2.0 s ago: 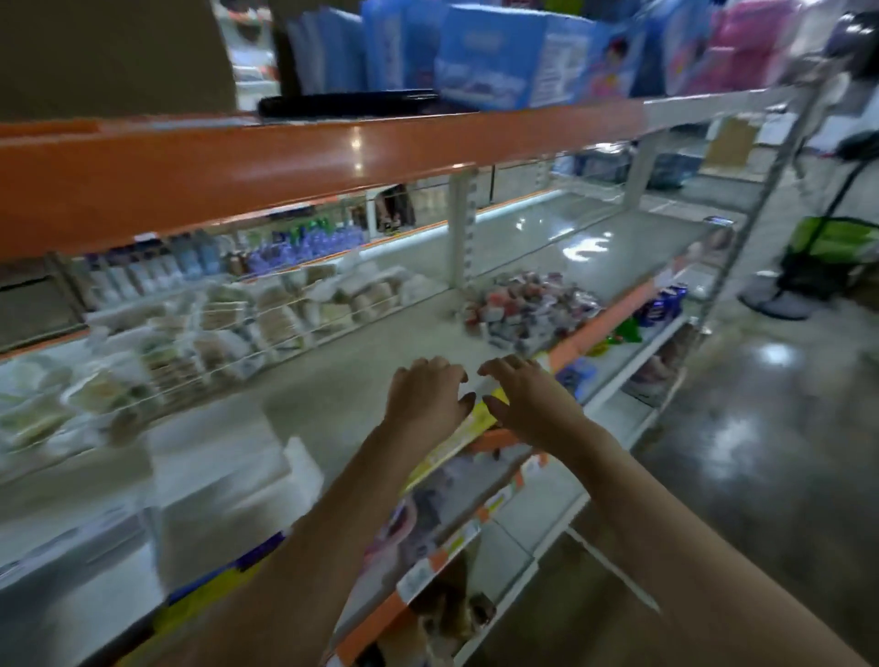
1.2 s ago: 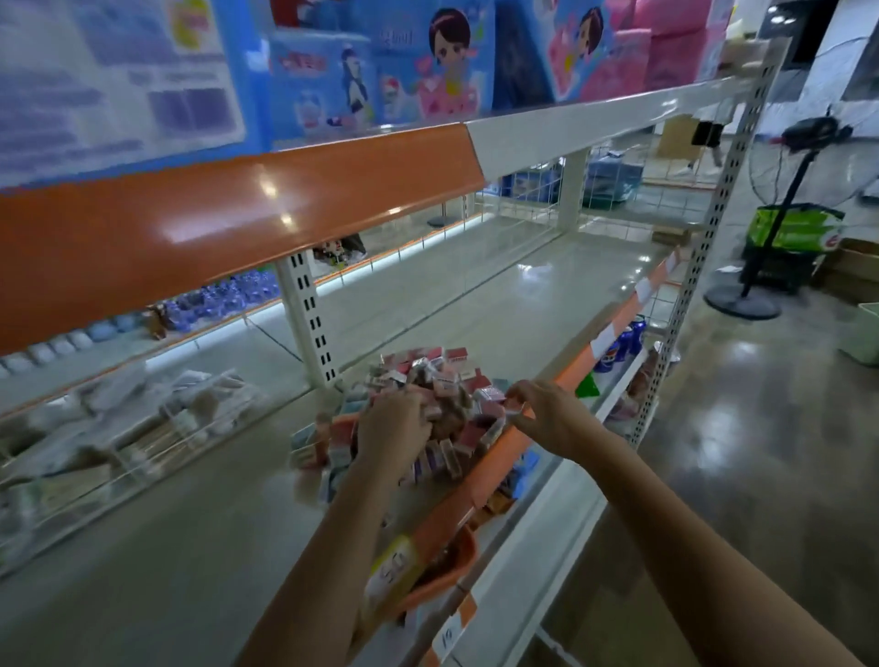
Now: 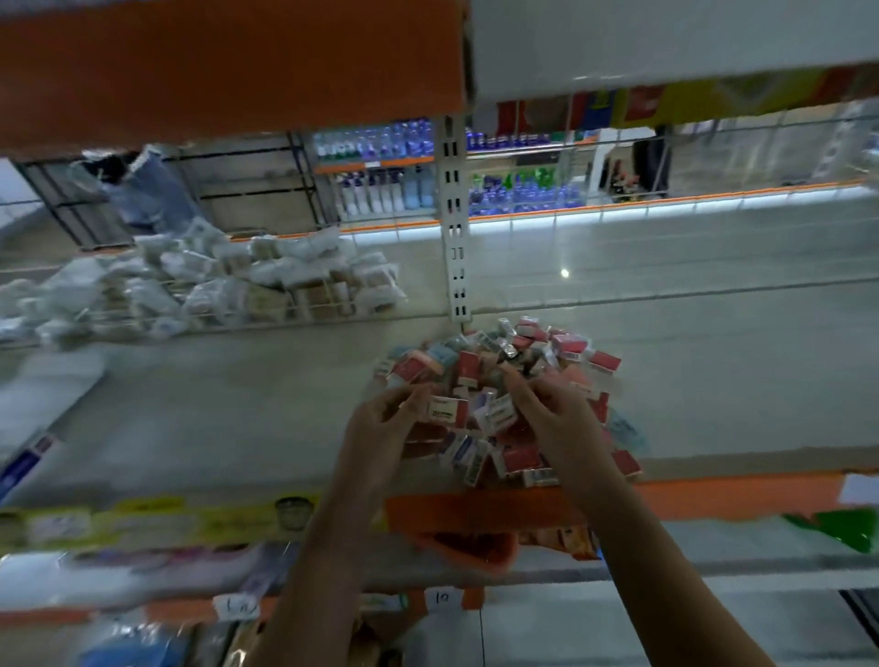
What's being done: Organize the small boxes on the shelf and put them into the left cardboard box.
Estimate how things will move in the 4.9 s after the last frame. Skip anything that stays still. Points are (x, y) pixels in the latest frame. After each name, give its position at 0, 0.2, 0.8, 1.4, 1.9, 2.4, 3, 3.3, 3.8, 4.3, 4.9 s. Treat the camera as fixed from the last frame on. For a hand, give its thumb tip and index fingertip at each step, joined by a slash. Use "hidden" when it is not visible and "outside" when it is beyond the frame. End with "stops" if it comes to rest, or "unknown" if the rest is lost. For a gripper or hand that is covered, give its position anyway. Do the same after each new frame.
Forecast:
red and white boxed eraser: (446, 411) (386, 426) outside outside outside outside outside outside outside outside hidden
red and white boxed eraser: (499, 414) (448, 422) outside outside outside outside outside outside outside outside hidden
left hand: (426, 389)/(438, 393) (363, 404)/(384, 404) outside outside outside outside outside outside outside outside outside
right hand: (508, 378)/(496, 400) (453, 385)/(441, 396) outside outside outside outside outside outside outside outside outside

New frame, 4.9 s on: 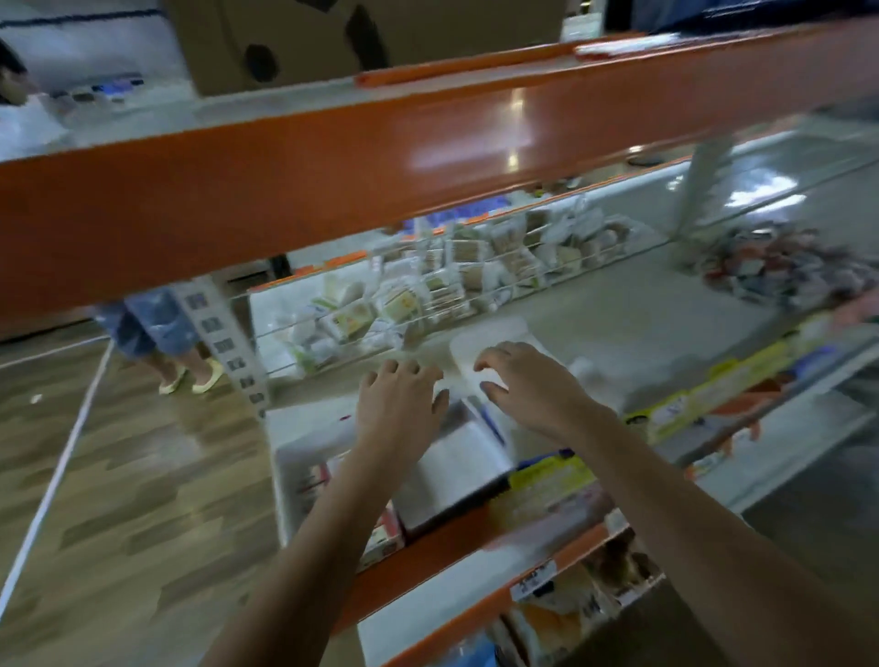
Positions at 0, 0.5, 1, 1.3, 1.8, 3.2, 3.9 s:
pink eraser: hidden hidden hidden hidden (803, 238) (757, 412) (447, 493)
red and white boxed eraser: hidden hidden hidden hidden (875, 250) (742, 389) (457, 441)
left hand: (445, 383)/(439, 367) (796, 323)/(774, 305) (848, 257)/(838, 245) (813, 239)/(804, 224) (806, 237)/(797, 229) (765, 427)/(744, 395) (450, 505)/(441, 472)
right hand: (480, 376)/(473, 359) (819, 327)/(807, 294) outside outside/(877, 236) (868, 253)/(852, 242) (741, 382)/(739, 393) (475, 462)/(443, 438)

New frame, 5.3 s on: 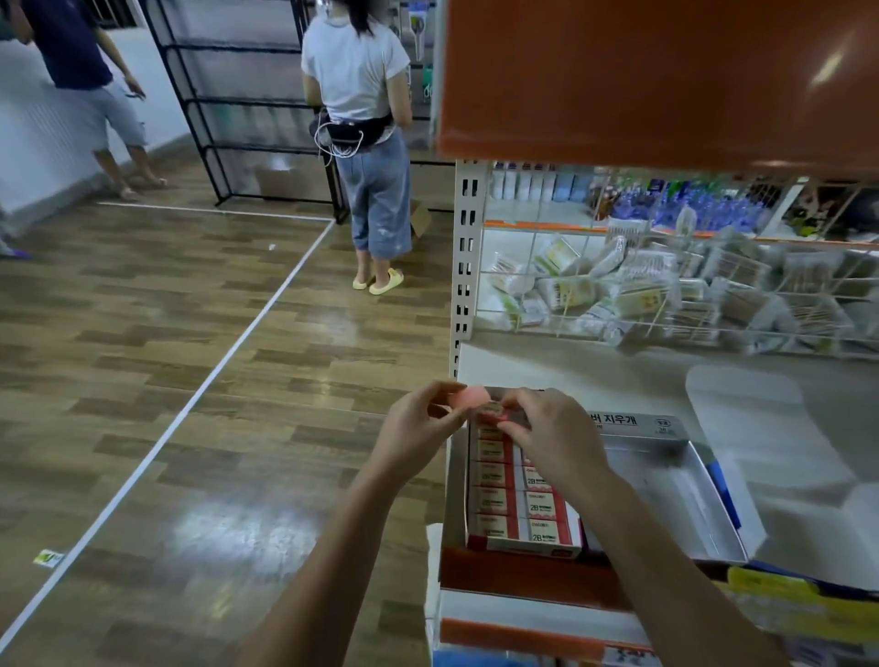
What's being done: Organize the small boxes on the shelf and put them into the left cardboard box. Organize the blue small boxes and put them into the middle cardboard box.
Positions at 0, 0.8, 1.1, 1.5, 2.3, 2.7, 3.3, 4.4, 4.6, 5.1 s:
pink eraser: (471, 397) (472, 399) (482, 394) (638, 452) (700, 537) (700, 550) hidden hidden hidden hidden
left hand: (471, 407)/(466, 383) (473, 407)/(466, 384) (487, 400)/(479, 373) (641, 454)/(647, 424) (713, 526)/(692, 514) (697, 529)/(691, 522) outside outside outside outside
right hand: (495, 417)/(501, 397) (500, 406)/(496, 409) (524, 398)/(517, 383) (716, 443)/(736, 453) (731, 490)/(751, 510) (726, 488)/(765, 514) outside outside outside outside

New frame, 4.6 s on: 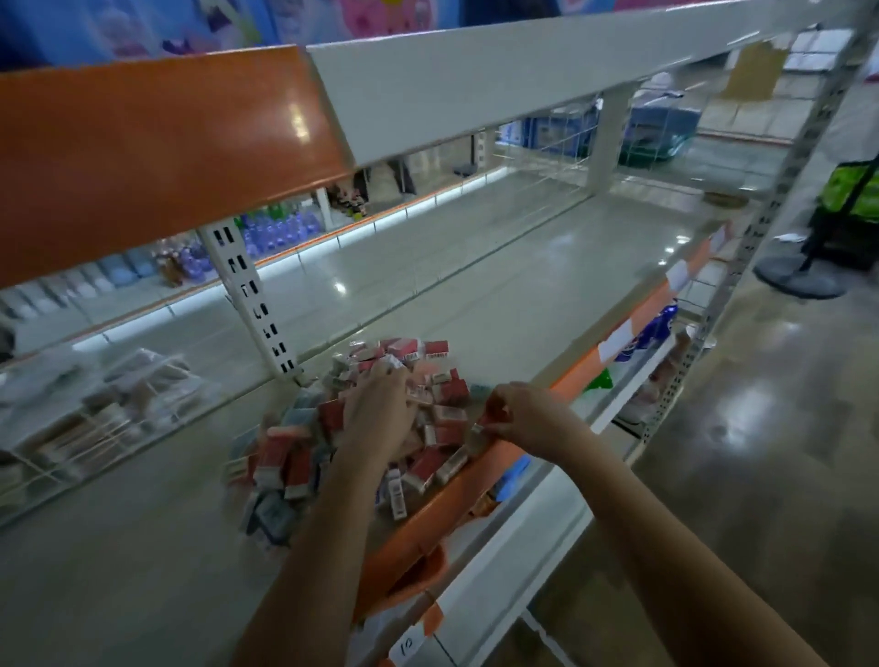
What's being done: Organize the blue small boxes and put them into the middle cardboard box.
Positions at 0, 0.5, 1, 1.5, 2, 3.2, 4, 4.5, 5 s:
pink eraser: hidden (416, 397) (420, 413) (409, 419) (218, 634) hidden hidden hidden hidden
red and white boxed eraser: (494, 408) (478, 408) (479, 414) (453, 388) (282, 548) hidden hidden hidden hidden
left hand: (413, 395)/(413, 369) (423, 400)/(396, 379) (421, 422)/(401, 399) (385, 422)/(399, 417) (191, 632)/(207, 603) unknown
right hand: (480, 424)/(489, 409) (465, 425)/(464, 405) (483, 416)/(458, 417) (461, 368)/(452, 392) (276, 520)/(261, 534) unknown

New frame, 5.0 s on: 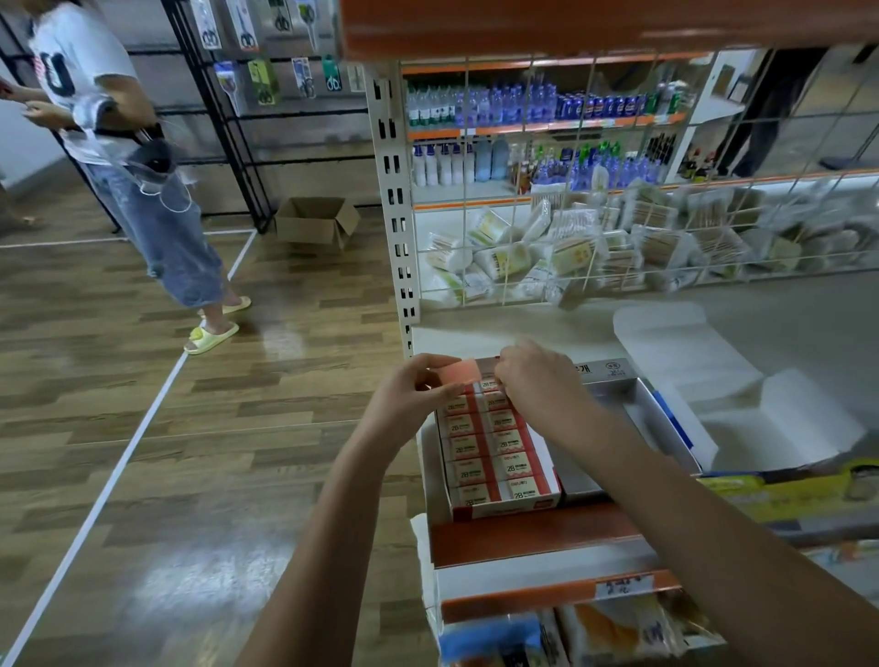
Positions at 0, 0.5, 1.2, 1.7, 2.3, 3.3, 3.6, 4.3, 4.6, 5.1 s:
pink eraser: (459, 373) (527, 386) (643, 446) (656, 466) (665, 473) stops
left hand: (464, 382)/(463, 362) (526, 396)/(528, 364) (617, 443)/(619, 422) (630, 453)/(611, 445) (658, 418)/(642, 417) outside outside outside outside outside
right hand: (511, 372)/(505, 378) (595, 354)/(595, 341) (651, 407)/(692, 417) (650, 410)/(689, 419) (674, 374)/(688, 395) outside outside outside outside outside

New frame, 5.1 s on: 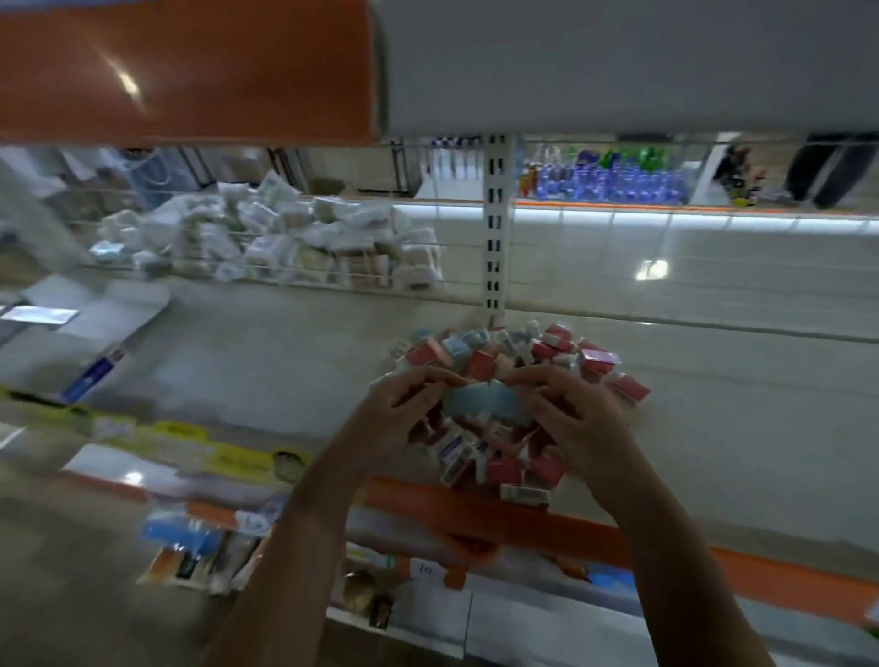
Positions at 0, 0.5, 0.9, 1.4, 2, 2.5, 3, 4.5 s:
light blue eraser: (464, 400) (135, 463) outside outside outside outside outside outside
light blue eraser: (507, 402) (173, 456) outside outside outside outside stops
left hand: (439, 383)/(462, 386) (169, 476)/(166, 438) outside outside outside outside outside (22, 357)/(36, 354)
right hand: (519, 391)/(505, 382) (194, 472)/(178, 435) outside outside outside outside outside (13, 350)/(21, 371)

